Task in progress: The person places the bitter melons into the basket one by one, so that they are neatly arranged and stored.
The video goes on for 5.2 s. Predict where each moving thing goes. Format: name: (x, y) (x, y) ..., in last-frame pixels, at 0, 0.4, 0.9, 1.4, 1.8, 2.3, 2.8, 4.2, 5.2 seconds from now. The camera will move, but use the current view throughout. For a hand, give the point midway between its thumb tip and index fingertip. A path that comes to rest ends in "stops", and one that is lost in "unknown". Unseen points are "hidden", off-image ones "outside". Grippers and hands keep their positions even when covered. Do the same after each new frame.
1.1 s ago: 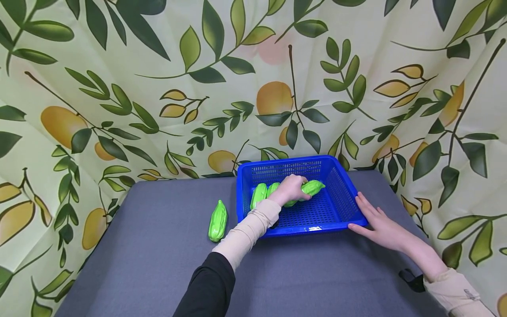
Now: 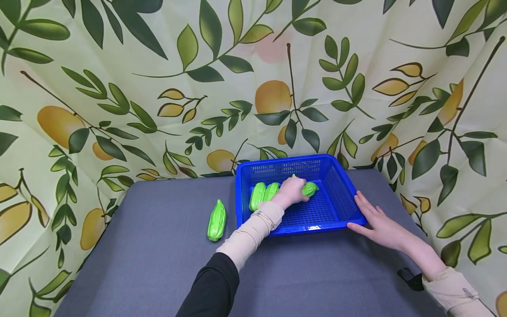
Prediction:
left hand: (310, 197) (310, 198) (309, 199) (309, 200) (310, 193) (313, 184) (317, 179) (271, 171) (234, 167)

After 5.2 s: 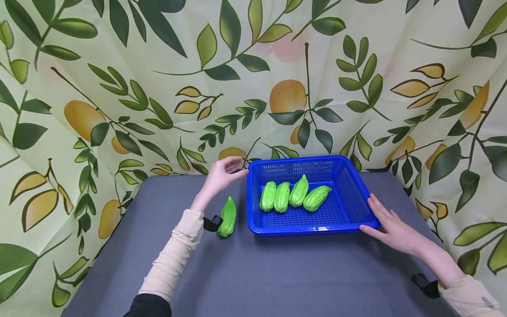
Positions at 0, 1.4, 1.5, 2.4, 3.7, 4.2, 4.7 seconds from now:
green bitter melon: (227, 217) (227, 217) (227, 217) (228, 217) (230, 216) (224, 207) (222, 197)
left hand: (247, 165) (224, 209) (224, 212) (227, 220) (231, 219) (225, 211) (222, 201)

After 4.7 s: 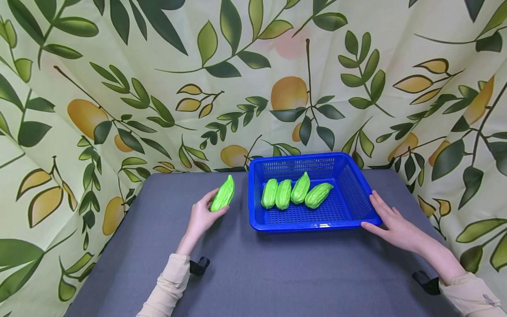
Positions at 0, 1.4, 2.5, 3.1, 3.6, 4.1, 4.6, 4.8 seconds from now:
green bitter melon: (223, 195) (227, 155) (268, 143) (284, 145) (296, 143) (316, 146) (326, 148) (330, 152)
left hand: (224, 199) (229, 159) (271, 147) (286, 148) (300, 145) (319, 149) (330, 152) (334, 154)

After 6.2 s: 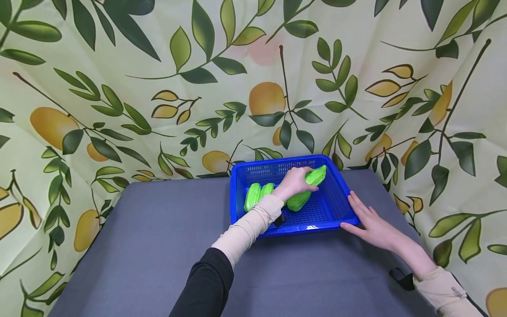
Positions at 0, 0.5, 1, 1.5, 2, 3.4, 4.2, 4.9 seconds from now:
green bitter melon: (314, 177) (313, 176) (315, 180) (317, 182) (319, 184) (318, 193) (318, 198) (318, 198)
left hand: (319, 179) (317, 178) (319, 182) (320, 184) (324, 191) (320, 202) (314, 187) (298, 178)

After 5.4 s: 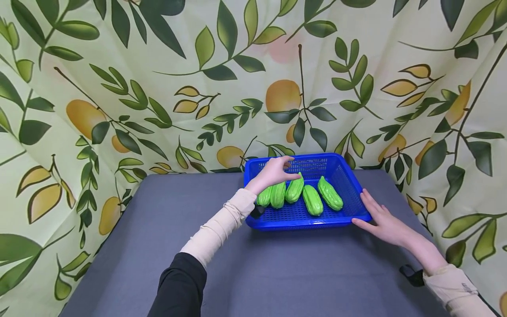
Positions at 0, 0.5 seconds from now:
left hand: (301, 168) (280, 164)

